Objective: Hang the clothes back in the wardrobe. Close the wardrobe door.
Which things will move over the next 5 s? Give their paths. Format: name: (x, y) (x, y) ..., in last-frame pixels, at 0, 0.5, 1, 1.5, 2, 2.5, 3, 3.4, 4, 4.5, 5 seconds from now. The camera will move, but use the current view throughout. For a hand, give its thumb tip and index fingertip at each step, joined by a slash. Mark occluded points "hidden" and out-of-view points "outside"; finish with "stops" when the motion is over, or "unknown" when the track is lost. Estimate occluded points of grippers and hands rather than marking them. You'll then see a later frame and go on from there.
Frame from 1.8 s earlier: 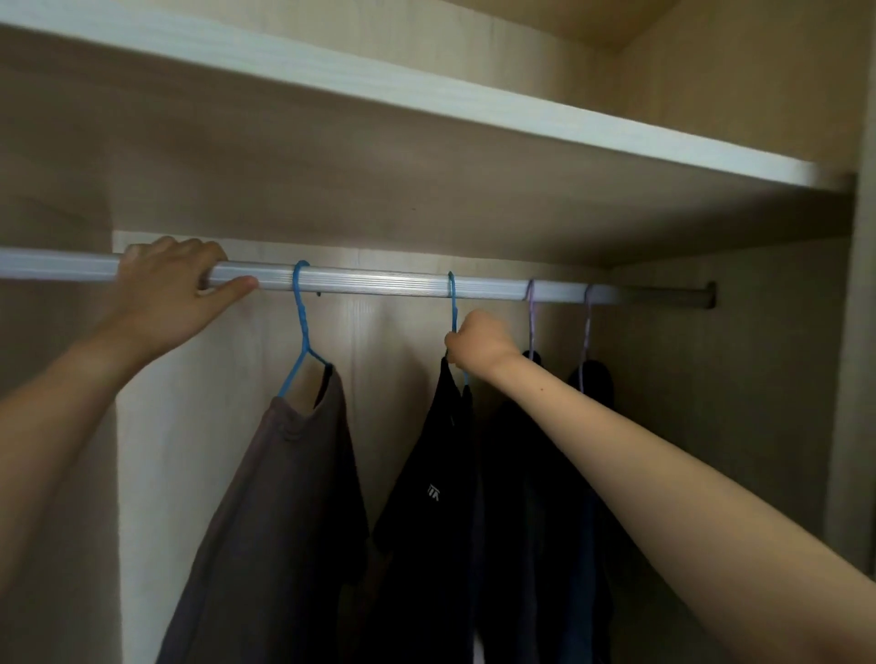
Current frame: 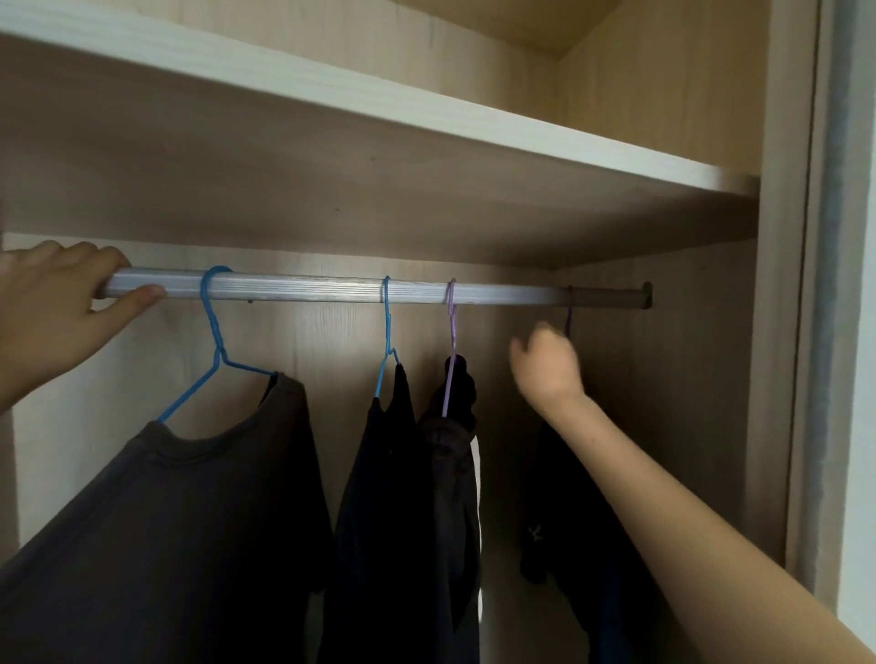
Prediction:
gray T-shirt on blue hanger: (185, 534) (185, 534) (185, 534) (185, 534) (185, 534) (135, 595) (225, 585) (274, 585) outside stops
black T-shirt on blue hanger: (376, 527) (376, 527) (376, 527) (428, 535) (429, 535) (401, 590) stops
black garment on purple hanger: (449, 520) (479, 533) (513, 547) stops
white sliding wardrobe door: (851, 383) (851, 383) (851, 383) (851, 383) (851, 383) (851, 383) (851, 383) (851, 383) (851, 383) (851, 383) outside

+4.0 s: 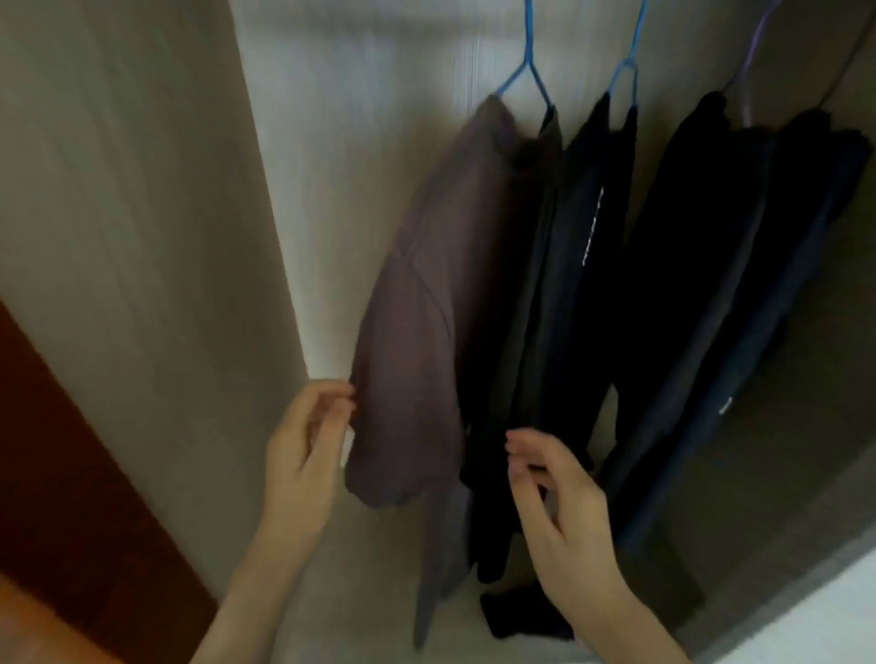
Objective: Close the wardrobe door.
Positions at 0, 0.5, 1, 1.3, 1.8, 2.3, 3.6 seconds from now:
white sliding wardrobe door: (828, 623) (828, 623) outside outside outside (570, 597) (330, 542)
left hand: (348, 400)/(364, 400) (540, 657)/outside (807, 569)/(833, 558) (788, 569)/(810, 556) (564, 582)/(550, 556) (96, 647)/(8, 648) (56, 631)/(15, 602)
right hand: (513, 460)/(500, 436) outside (836, 589)/(832, 598) (818, 595)/(815, 607) (642, 626)/(652, 627) (485, 635)/(502, 642) outside/(217, 662)

